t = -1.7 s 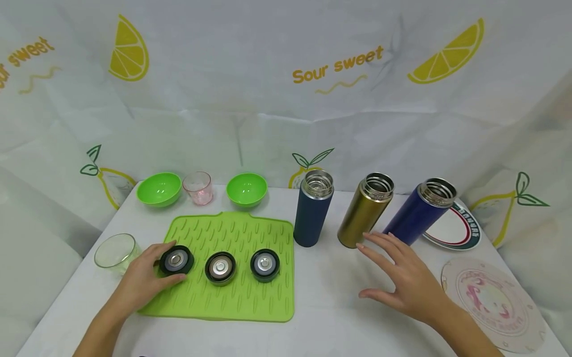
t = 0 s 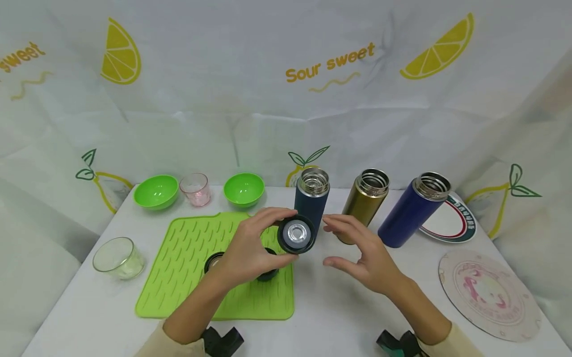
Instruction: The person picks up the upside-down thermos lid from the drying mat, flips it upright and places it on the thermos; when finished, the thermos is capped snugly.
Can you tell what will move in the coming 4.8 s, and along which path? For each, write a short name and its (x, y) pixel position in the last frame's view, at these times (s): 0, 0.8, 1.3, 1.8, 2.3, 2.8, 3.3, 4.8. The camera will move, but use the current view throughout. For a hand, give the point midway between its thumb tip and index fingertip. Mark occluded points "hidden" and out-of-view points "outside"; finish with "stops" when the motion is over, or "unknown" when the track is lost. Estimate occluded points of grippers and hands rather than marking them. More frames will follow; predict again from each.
blue thermos lid with black top: (297, 234) (308, 235) (307, 235) (305, 229) (309, 235) (309, 235) (305, 233) (278, 205)
left hand: (303, 237) (312, 244) (306, 230) (308, 231) (311, 237) (315, 235) (314, 243) (286, 214)
right hand: (331, 242) (326, 239) (325, 240) (331, 237) (327, 236) (328, 241) (325, 241) (318, 207)

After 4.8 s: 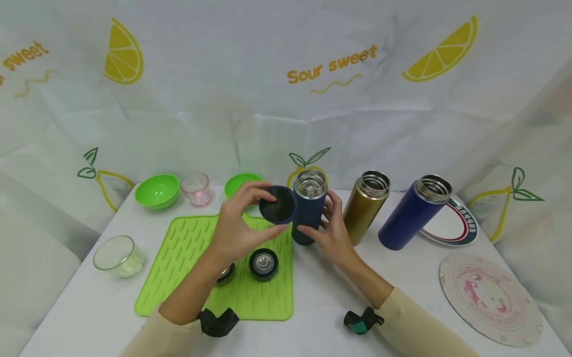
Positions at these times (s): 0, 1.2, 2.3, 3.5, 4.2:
blue thermos lid with black top: (278, 205) (284, 185) (284, 187) (280, 188) (276, 189)
left hand: (286, 215) (292, 188) (294, 191) stops

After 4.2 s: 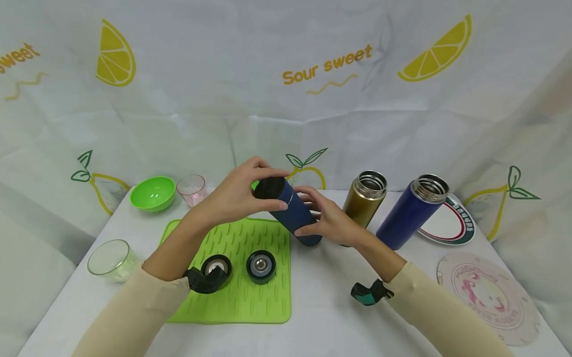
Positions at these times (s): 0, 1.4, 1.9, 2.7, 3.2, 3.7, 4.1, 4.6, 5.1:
blue thermos lid with black top: (273, 190) (272, 192) (273, 194) (286, 185) (304, 180) (310, 179) stops
dark teal-blue thermos: (296, 215) (295, 213) (295, 214) (299, 213) (301, 209) (305, 207) stops
left hand: (293, 192) (291, 195) (288, 206) (292, 187) (261, 199) (240, 245) (233, 267) (229, 273) (238, 263)
right hand: (299, 211) (299, 213) (298, 215) (305, 208) (312, 206) (314, 206) (315, 204) (315, 205) (323, 210)

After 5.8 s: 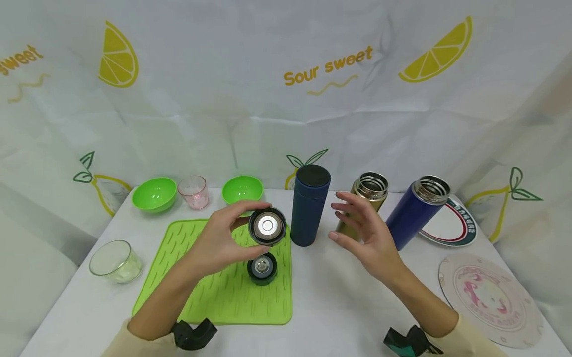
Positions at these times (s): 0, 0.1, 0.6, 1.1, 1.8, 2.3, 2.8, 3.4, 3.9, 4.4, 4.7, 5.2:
gold thermos lid: (267, 226) (277, 226) (305, 228) (311, 227) (311, 224) (311, 225) (312, 225) (309, 225) (308, 230) (299, 228) stops
left hand: (275, 230) (284, 229) (310, 232) (313, 224) (312, 225) (312, 228) (316, 225) (314, 235) (316, 241) (308, 240) stops
right hand: (343, 215) (338, 218) (326, 229) (328, 233) (334, 226) (329, 224) (330, 232) (327, 233) (327, 237) (370, 216) (387, 201) (377, 205)

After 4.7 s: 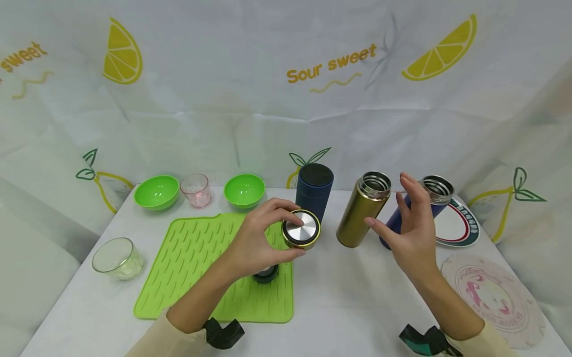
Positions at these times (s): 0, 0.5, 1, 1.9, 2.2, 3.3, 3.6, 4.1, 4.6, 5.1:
gold thermos lid: (301, 229) (300, 230) (300, 229) (312, 219) (320, 220) (332, 226) (333, 228) (333, 232) stops
gold thermos: (362, 210) (362, 211) (361, 211) (355, 228) (356, 238) (356, 248) stops
left hand: (308, 241) (309, 242) (309, 242) (321, 232) (329, 232) (340, 238) (345, 242) (351, 241) stops
right hand: (390, 200) (379, 205) (377, 208) (368, 221) (365, 231) (360, 245) stops

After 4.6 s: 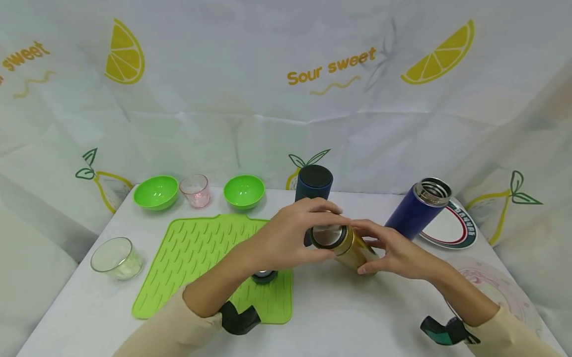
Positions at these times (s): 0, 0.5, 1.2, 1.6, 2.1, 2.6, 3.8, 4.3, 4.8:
gold thermos lid: (331, 234) (329, 234) (326, 231) (328, 235) (327, 233) (353, 203) (366, 178) stops
dark thermos lid: (264, 276) (264, 276) (264, 276) (264, 276) (264, 276) (264, 276) (261, 264) (261, 263) (268, 244)
gold thermos: (354, 252) (354, 252) (353, 251) (353, 253) (352, 251) (355, 234) (351, 210) stops
left hand: (351, 239) (349, 238) (346, 235) (342, 248) (340, 242) (304, 254) (270, 268) (270, 266) (279, 246)
right hand: (358, 248) (357, 248) (354, 248) (355, 249) (355, 248) (366, 228) (363, 205) (368, 208) (393, 222)

